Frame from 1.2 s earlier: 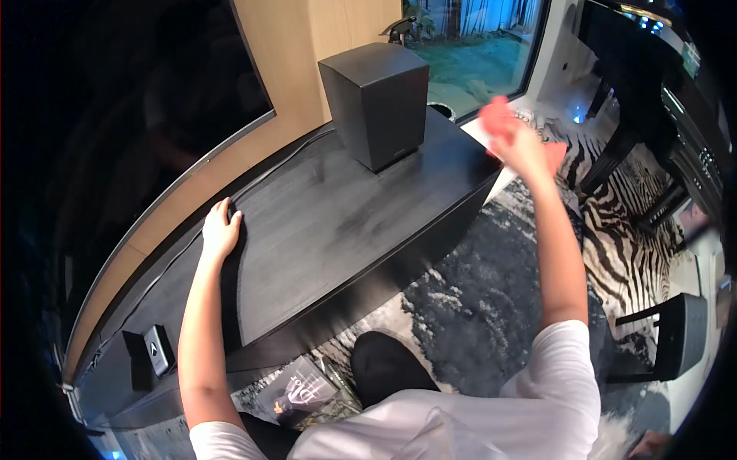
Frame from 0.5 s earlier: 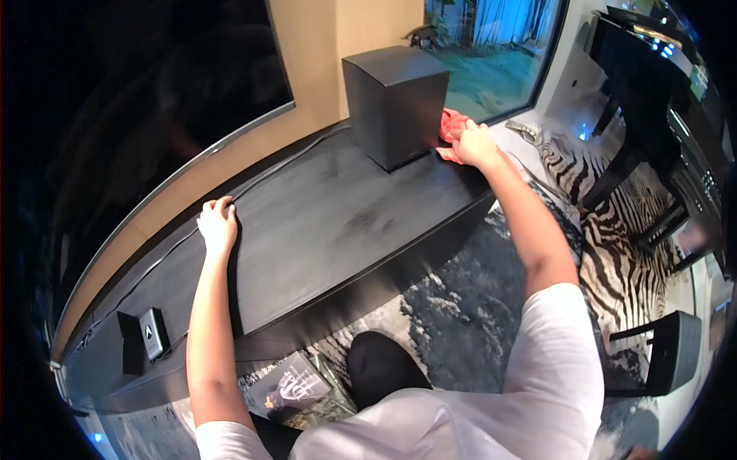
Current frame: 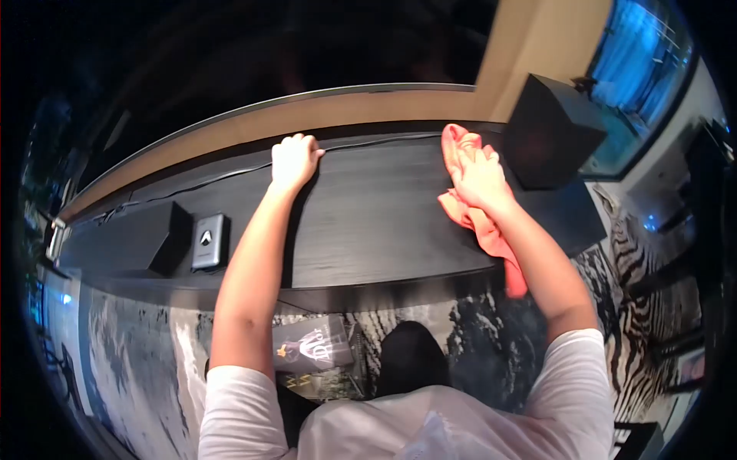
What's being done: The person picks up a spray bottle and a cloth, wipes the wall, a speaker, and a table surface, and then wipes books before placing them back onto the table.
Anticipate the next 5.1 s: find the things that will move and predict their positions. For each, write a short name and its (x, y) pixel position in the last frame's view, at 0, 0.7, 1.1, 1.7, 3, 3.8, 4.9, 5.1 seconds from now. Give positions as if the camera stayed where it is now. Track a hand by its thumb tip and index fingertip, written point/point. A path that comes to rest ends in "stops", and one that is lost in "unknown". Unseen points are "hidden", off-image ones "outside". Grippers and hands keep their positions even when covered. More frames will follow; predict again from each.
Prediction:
red cleaning cloth: (474, 201) (362, 225) (374, 262) (340, 354) (367, 364) (278, 355) (290, 414) (227, 349)
green World War I book: (322, 379) (322, 379) (322, 379) (322, 379) (309, 363) (227, 429) (269, 438) (274, 430)
black Christian Dior book: (309, 345) (309, 345) (309, 345) (309, 345) (347, 400) (328, 407) stops
long black speaker cable: (267, 166) (220, 162) (230, 176) hidden hidden hidden hidden hidden
left hand: (325, 150)/(314, 148) (305, 134)/(308, 125) (301, 134)/(307, 126) (290, 347)/(292, 356) (289, 370)/(289, 373) outside/(208, 455) outside outside
right hand: (445, 180)/(446, 165) (319, 224)/(309, 225) (336, 272)/(321, 263) (338, 364)/(333, 356) (349, 362)/(357, 331) (283, 378)/(280, 360) (302, 428)/(271, 424) (229, 357)/(220, 354)

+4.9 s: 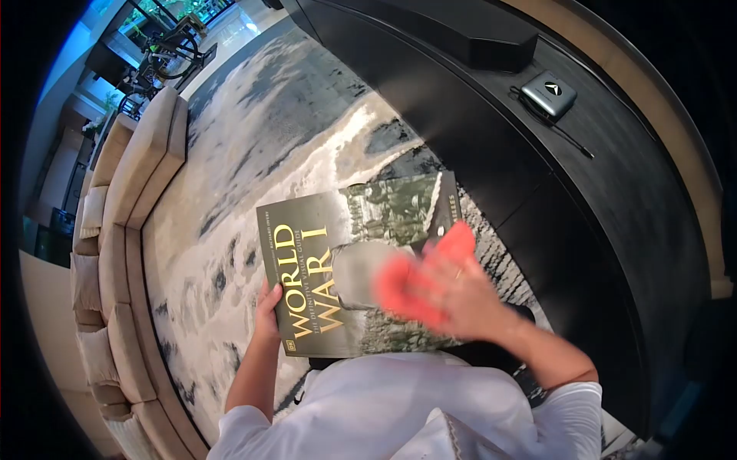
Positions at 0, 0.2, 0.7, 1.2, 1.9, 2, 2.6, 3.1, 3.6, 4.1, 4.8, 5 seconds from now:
red cleaning cloth: (421, 279) (461, 171) (492, 294) (502, 412) (637, 438) (645, 436) (644, 423) (613, 442) (530, 394) stops
green World War I book: (359, 267) (372, 266) (386, 258) (433, 257) (670, 311) (679, 302) (679, 288) stops
black Christian Dior book: (449, 309) (449, 309) (449, 309) (449, 309) (449, 309) (449, 309) (449, 309) (429, 304) (464, 302) (544, 395) hidden hidden
left hand: (278, 285)/(283, 264) (281, 288)/(288, 270) (280, 275)/(303, 263) (297, 244)/(322, 225) (679, 219)/(680, 215) (686, 209)/(689, 202) (629, 301)/(653, 275) (426, 296)/(447, 259) (459, 294)/(467, 256) (449, 334)/(458, 260) (670, 301)/(724, 222) (665, 280)/(707, 218)
right hand: (428, 307)/(413, 273) (464, 180)/(447, 167) (463, 238)/(444, 230) (500, 441)/(515, 394) unknown

